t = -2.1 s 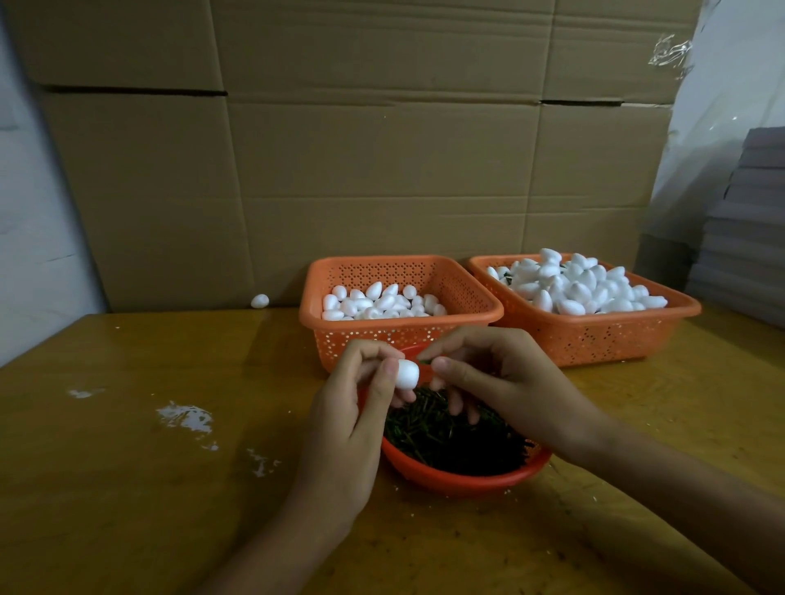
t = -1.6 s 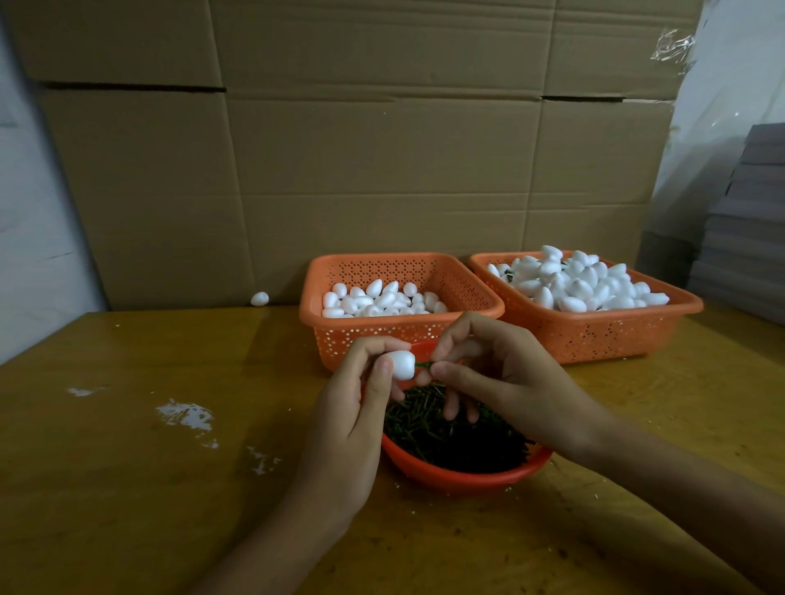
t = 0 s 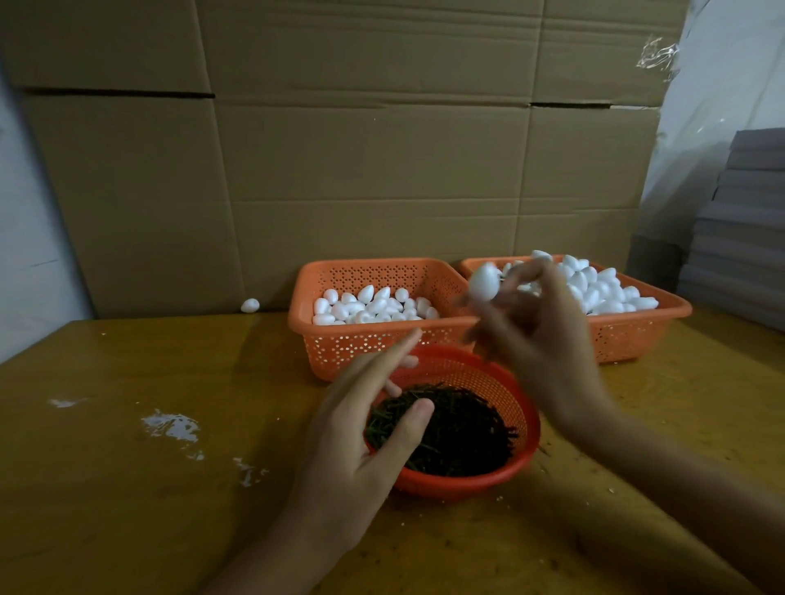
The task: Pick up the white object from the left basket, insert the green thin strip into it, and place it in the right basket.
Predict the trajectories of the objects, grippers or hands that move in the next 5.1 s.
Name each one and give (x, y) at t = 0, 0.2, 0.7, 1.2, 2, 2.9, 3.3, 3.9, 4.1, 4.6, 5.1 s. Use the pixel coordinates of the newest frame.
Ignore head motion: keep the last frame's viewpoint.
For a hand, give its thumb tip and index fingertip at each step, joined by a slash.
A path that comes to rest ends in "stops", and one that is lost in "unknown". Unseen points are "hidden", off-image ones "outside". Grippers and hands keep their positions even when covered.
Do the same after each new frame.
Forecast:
white foam bud: (485, 282) (525, 215) hidden hidden hidden hidden hidden hidden hidden hidden hidden
thin green stem: hidden hidden hidden hidden hidden hidden hidden (418, 385) (421, 383) (428, 364) (426, 368)
left hand: (425, 400)/(416, 329) (426, 405)/(427, 361) (417, 403)/(424, 367) (416, 403)/(425, 371) (392, 383)/(396, 352) (393, 385)/(400, 365) (389, 384)/(402, 367) (378, 380)/(389, 361) stops
right hand: (477, 300)/(503, 293) (529, 226)/(545, 218) unknown

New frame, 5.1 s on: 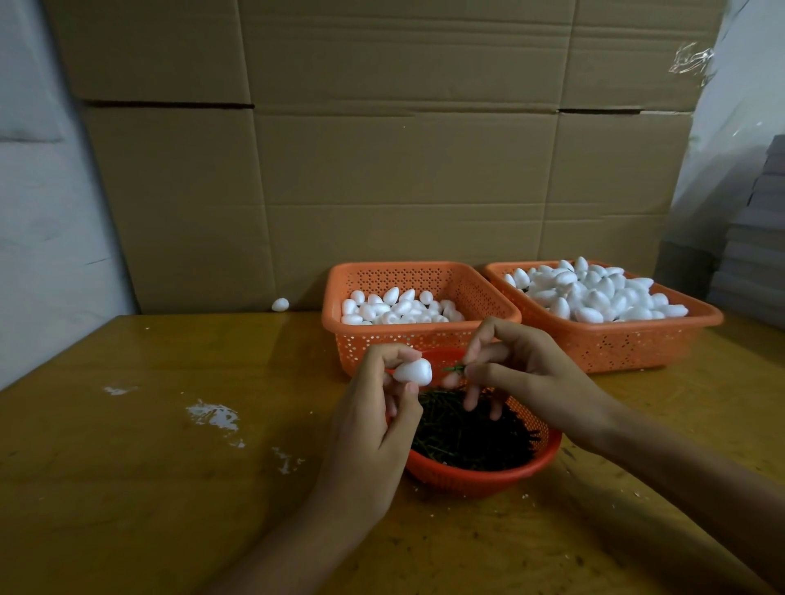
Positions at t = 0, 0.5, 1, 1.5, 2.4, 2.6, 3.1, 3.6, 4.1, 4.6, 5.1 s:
white foam bud: (413, 372) (413, 371) (418, 378) (420, 381) (425, 377) (423, 374) (428, 382) (427, 381) (544, 218) hidden hidden
left hand: (413, 382)/(420, 361) (416, 378)/(421, 361) (427, 392)/(428, 370) (429, 393)/(438, 368) (436, 387)/(425, 369) (433, 386)/(422, 367) (435, 394)/(428, 372) (439, 396)/(430, 366) (439, 384)/(404, 338) (435, 391)/(415, 367) (435, 395)/(418, 370)
right hand: (468, 367)/(473, 364) (472, 359)/(471, 357) (471, 367)/(470, 363) (470, 371)/(469, 366) (470, 365)/(466, 360) (471, 370)/(466, 366) (462, 381)/(454, 373) (456, 385)/(454, 377) (556, 227)/(561, 226) unknown

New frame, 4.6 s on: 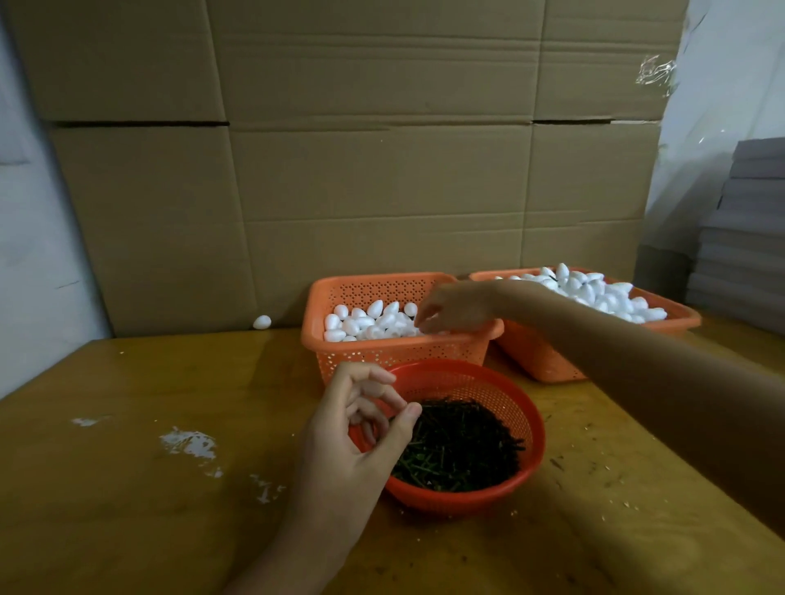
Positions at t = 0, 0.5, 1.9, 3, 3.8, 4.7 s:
white foam bud: hidden hidden (410, 406) (406, 408) (392, 405) (393, 395)
left hand: (417, 408)/(396, 385) (416, 413)/(398, 388) (417, 415)/(408, 389) (417, 421)/(410, 372) (420, 406)/(410, 406) (402, 411)/(392, 377)

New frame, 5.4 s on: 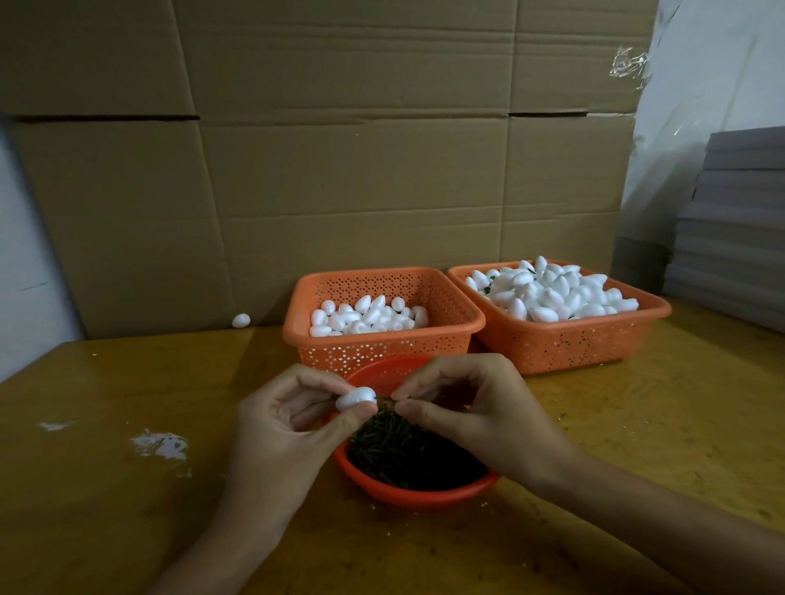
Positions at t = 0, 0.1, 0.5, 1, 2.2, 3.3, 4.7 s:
white foam bud: (357, 399) (356, 399) (362, 408) (462, 249) hidden hidden hidden
thin green stem: (386, 400) (386, 399) (389, 408) (477, 261) hidden hidden hidden
white foam bud: hidden hidden hidden hidden (381, 299) (362, 404) (338, 401)
left hand: (371, 410)/(352, 388) (371, 408)/(351, 388) (378, 423)/(359, 398) (391, 429)/(371, 374) (397, 441)/(393, 377) (372, 429)/(368, 385) (374, 408)/(327, 392)
right hand: (402, 409)/(400, 401) (406, 407)/(398, 399) (394, 417)/(409, 401) (483, 272)/(492, 267) (386, 309)/(370, 290) (399, 443)/(372, 433) (395, 384)/(399, 384)

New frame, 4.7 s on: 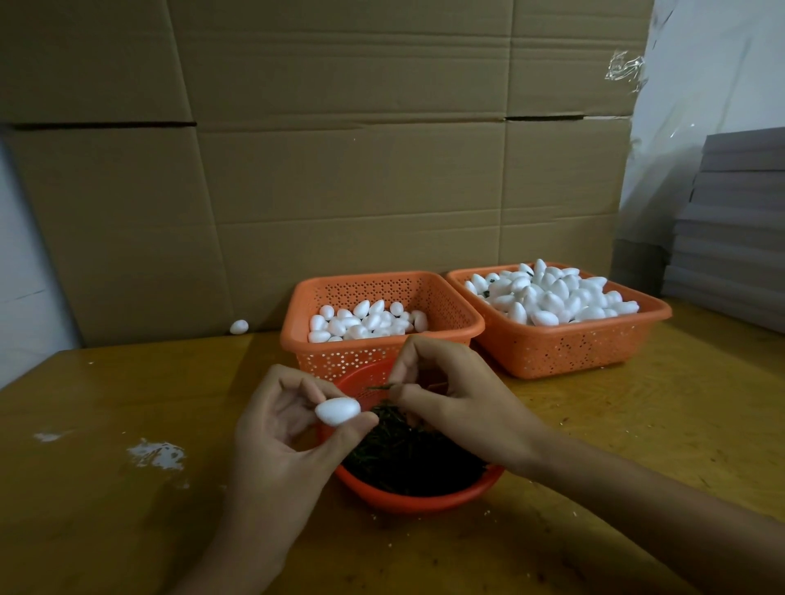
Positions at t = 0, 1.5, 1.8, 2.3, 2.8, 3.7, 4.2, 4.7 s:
white foam bud: (337, 410) (348, 440) (355, 437) (417, 300) hidden hidden hidden hidden
thin green stem: (381, 386) (368, 427) (391, 384) (426, 318) hidden hidden hidden hidden
left hand: (374, 417)/(326, 401) (394, 447)/(328, 441) (394, 454)/(344, 432) (369, 423)/(362, 373) (385, 430)/(393, 447) (378, 435)/(387, 442) (367, 412)/(376, 381) (372, 431)/(386, 374)
right hand: (395, 391)/(399, 391) (373, 429)/(367, 420) (374, 426)/(370, 416) (426, 326)/(425, 329) (486, 255)/(498, 247) (394, 344)/(390, 342) (371, 424)/(374, 387) (388, 389)/(389, 368)

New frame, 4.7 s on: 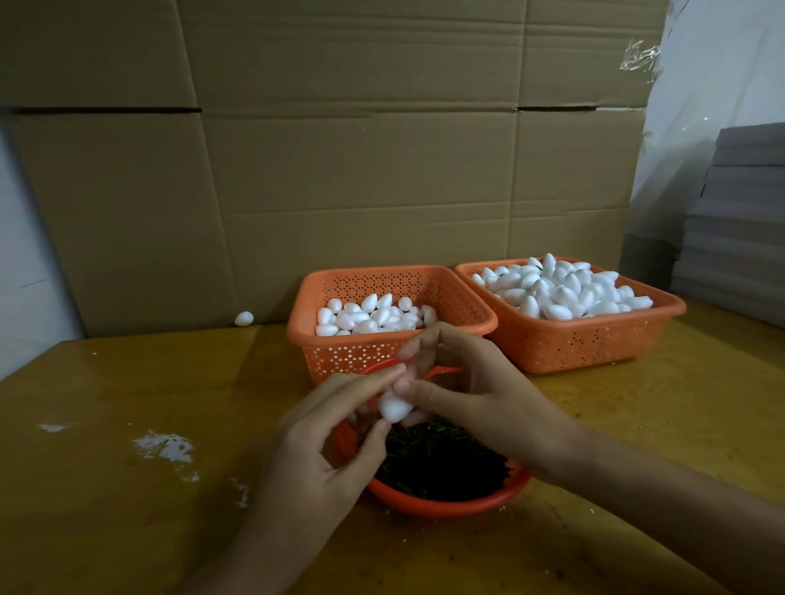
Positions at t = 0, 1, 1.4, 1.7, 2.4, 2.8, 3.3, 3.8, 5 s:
white foam bud: (395, 405) (357, 391) (357, 392) (362, 396) (357, 387) (359, 384) (370, 390) (377, 388) hidden
thin green stem: hidden (396, 422) (394, 410) (399, 394) (395, 395) (389, 392) (392, 398) hidden hidden
left hand: (386, 424)/(401, 366) (362, 392)/(373, 368) (371, 409)/(361, 374) (374, 411)/(359, 393) (362, 411)/(364, 376) (362, 407)/(359, 368) (374, 414)/(376, 377) (386, 411)/(343, 327) (363, 407)/(362, 360)
right hand: (403, 382)/(402, 360) (392, 433)/(383, 420) (393, 419)/(388, 407) (402, 403)/(403, 395) (404, 402)/(410, 396) (404, 400)/(409, 394) (400, 402)/(413, 385) (395, 401)/(417, 378) (398, 340)/(404, 318)

